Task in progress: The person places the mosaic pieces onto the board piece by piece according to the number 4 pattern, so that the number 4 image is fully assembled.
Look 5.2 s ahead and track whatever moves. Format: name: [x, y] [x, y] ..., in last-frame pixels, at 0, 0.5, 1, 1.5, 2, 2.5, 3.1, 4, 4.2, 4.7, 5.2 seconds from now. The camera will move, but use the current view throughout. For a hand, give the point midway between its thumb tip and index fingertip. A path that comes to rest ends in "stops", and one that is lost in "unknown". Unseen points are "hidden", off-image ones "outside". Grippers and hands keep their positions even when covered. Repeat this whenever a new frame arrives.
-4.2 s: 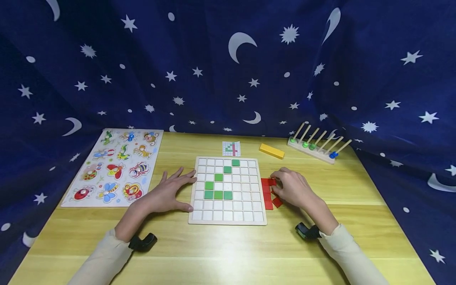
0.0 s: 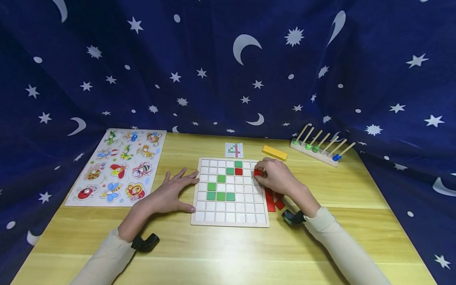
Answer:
red square mosaic tile: [258, 173] [243, 177] [239, 179] stops
red square mosaic tile: [268, 192] [268, 192] [268, 192] [268, 192] [268, 192] [270, 187] [265, 182] [242, 187] stops
right hand: [261, 175] [246, 179] [243, 182] [245, 180] [270, 187] [274, 188] [268, 185] [247, 190] [244, 191] [242, 191] [263, 189]

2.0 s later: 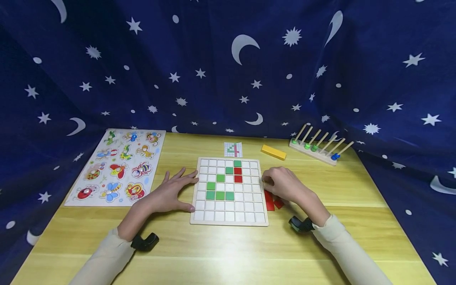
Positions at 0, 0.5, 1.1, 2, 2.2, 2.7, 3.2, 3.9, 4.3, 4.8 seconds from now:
red square mosaic tile: [267, 192] [269, 187] [264, 181] [241, 187] stops
red square mosaic tile: [269, 199] [269, 199] [269, 199] [269, 199] [269, 199] [269, 199] [269, 199] [270, 193] [271, 191] [257, 186]
right hand: [269, 187] [273, 187] [267, 184] [246, 189] [243, 191] [241, 190] [262, 188] [274, 189] [276, 194] [261, 189]

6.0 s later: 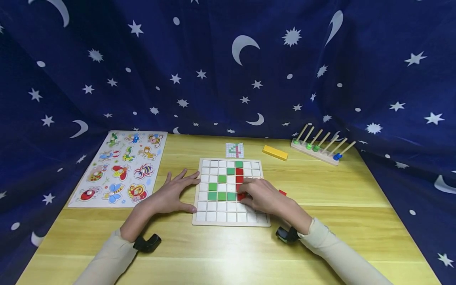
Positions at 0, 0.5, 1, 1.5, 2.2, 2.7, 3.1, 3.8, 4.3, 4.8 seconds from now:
red square mosaic tile: [282, 193] [282, 192] [283, 192] [283, 191] [280, 187] [262, 193] [253, 199] [241, 207] stops
right hand: [244, 200] [249, 196] [276, 194] [287, 194] [285, 191] [265, 197] [255, 204] [244, 210] [244, 209] [269, 203]

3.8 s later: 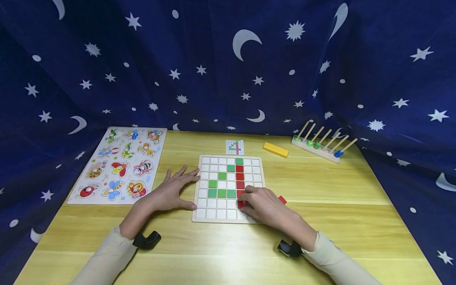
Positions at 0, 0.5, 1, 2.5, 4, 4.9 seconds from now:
red square mosaic tile: [282, 199] [282, 199] hidden [279, 200] [242, 214] [242, 214]
right hand: [244, 208] [244, 206] [270, 200] [284, 204] [247, 219] [262, 206]

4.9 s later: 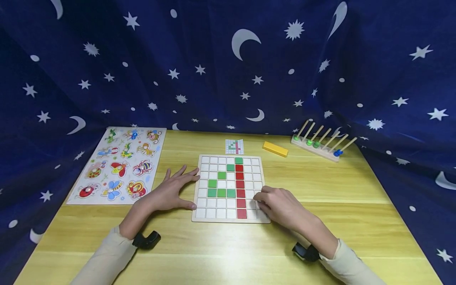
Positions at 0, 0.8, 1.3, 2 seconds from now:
red square mosaic tile: hidden [272, 202] [272, 198] [261, 195]
right hand: [262, 205] [278, 206] [279, 203] [266, 198]

